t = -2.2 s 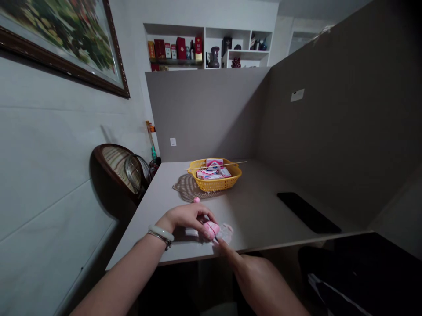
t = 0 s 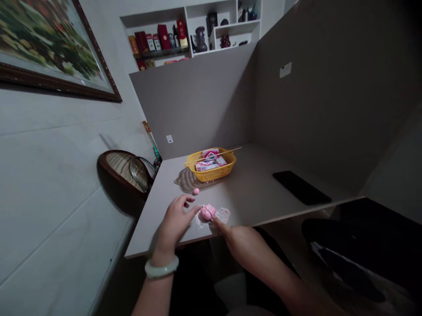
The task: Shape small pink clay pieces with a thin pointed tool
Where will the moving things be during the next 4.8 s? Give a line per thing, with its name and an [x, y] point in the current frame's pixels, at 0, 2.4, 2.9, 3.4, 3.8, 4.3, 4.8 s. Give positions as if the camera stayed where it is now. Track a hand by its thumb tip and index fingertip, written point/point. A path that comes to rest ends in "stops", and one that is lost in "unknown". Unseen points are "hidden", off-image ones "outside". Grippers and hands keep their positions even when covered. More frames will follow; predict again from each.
left hand: [201, 209]/[198, 202] [204, 219]/[201, 212] [205, 217]/[202, 213] [205, 218]/[202, 213] [206, 218]/[204, 215] [204, 213]/[203, 205] [209, 219]/[212, 208]
right hand: [229, 234]/[212, 214] [226, 236]/[211, 218] [231, 236]/[213, 218] [229, 236]/[212, 218] [244, 249]/[220, 224] [232, 236]/[215, 219] [233, 236]/[214, 218]

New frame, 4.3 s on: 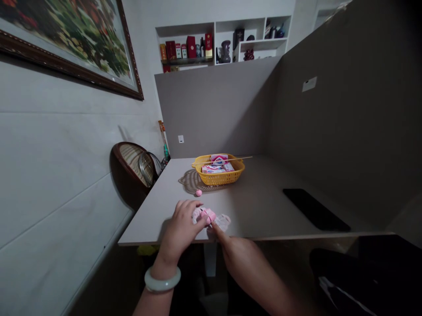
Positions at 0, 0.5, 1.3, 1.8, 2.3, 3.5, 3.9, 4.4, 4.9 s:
thin dark pointed sculpting tool: [210, 221] [211, 224] [214, 227] [214, 228] [209, 224] [210, 225] [214, 228] stops
left hand: [203, 215]/[203, 207] [207, 223]/[211, 212] [207, 227]/[212, 216] stops
right hand: [228, 246]/[213, 224] [229, 246]/[212, 223] [239, 250]/[218, 230] [236, 251]/[216, 227] [220, 238]/[204, 220] [224, 240]/[207, 223] [239, 251]/[218, 229] stops

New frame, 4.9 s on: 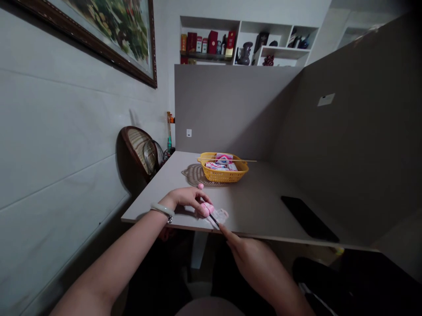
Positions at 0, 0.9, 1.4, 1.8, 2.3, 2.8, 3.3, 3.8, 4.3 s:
thin dark pointed sculpting tool: [214, 219] [214, 219] [214, 219] [211, 216] [210, 215] stops
right hand: [235, 244]/[217, 221] [233, 242]/[217, 221] [234, 242]/[216, 220] [227, 235]/[211, 214] [227, 234]/[211, 214] [225, 231]/[210, 212] stops

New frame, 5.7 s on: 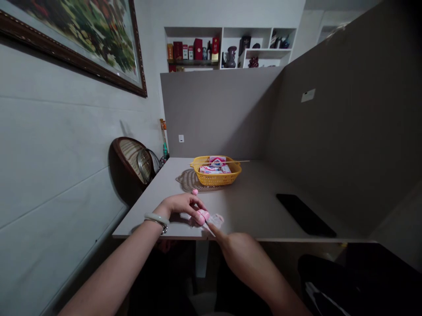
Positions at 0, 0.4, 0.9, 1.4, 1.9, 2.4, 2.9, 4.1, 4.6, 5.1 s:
right hand: [227, 243]/[208, 221] [232, 247]/[214, 229] [232, 247]/[214, 227] [229, 246]/[212, 228] [233, 243]/[216, 224] [230, 243]/[211, 223] [229, 239]/[211, 221] [236, 248]/[218, 228] [225, 241]/[208, 223] unknown

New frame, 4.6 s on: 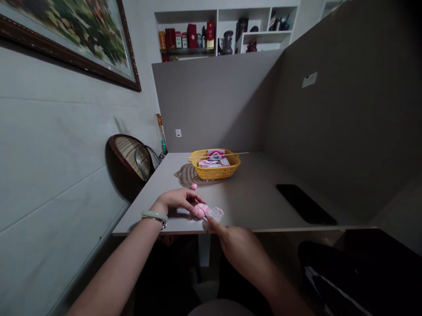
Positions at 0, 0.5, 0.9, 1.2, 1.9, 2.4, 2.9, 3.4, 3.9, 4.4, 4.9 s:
left hand: [195, 217]/[205, 207] [197, 218]/[205, 210] [198, 218]/[206, 209] [195, 206]/[201, 193] [199, 215]/[196, 213] stops

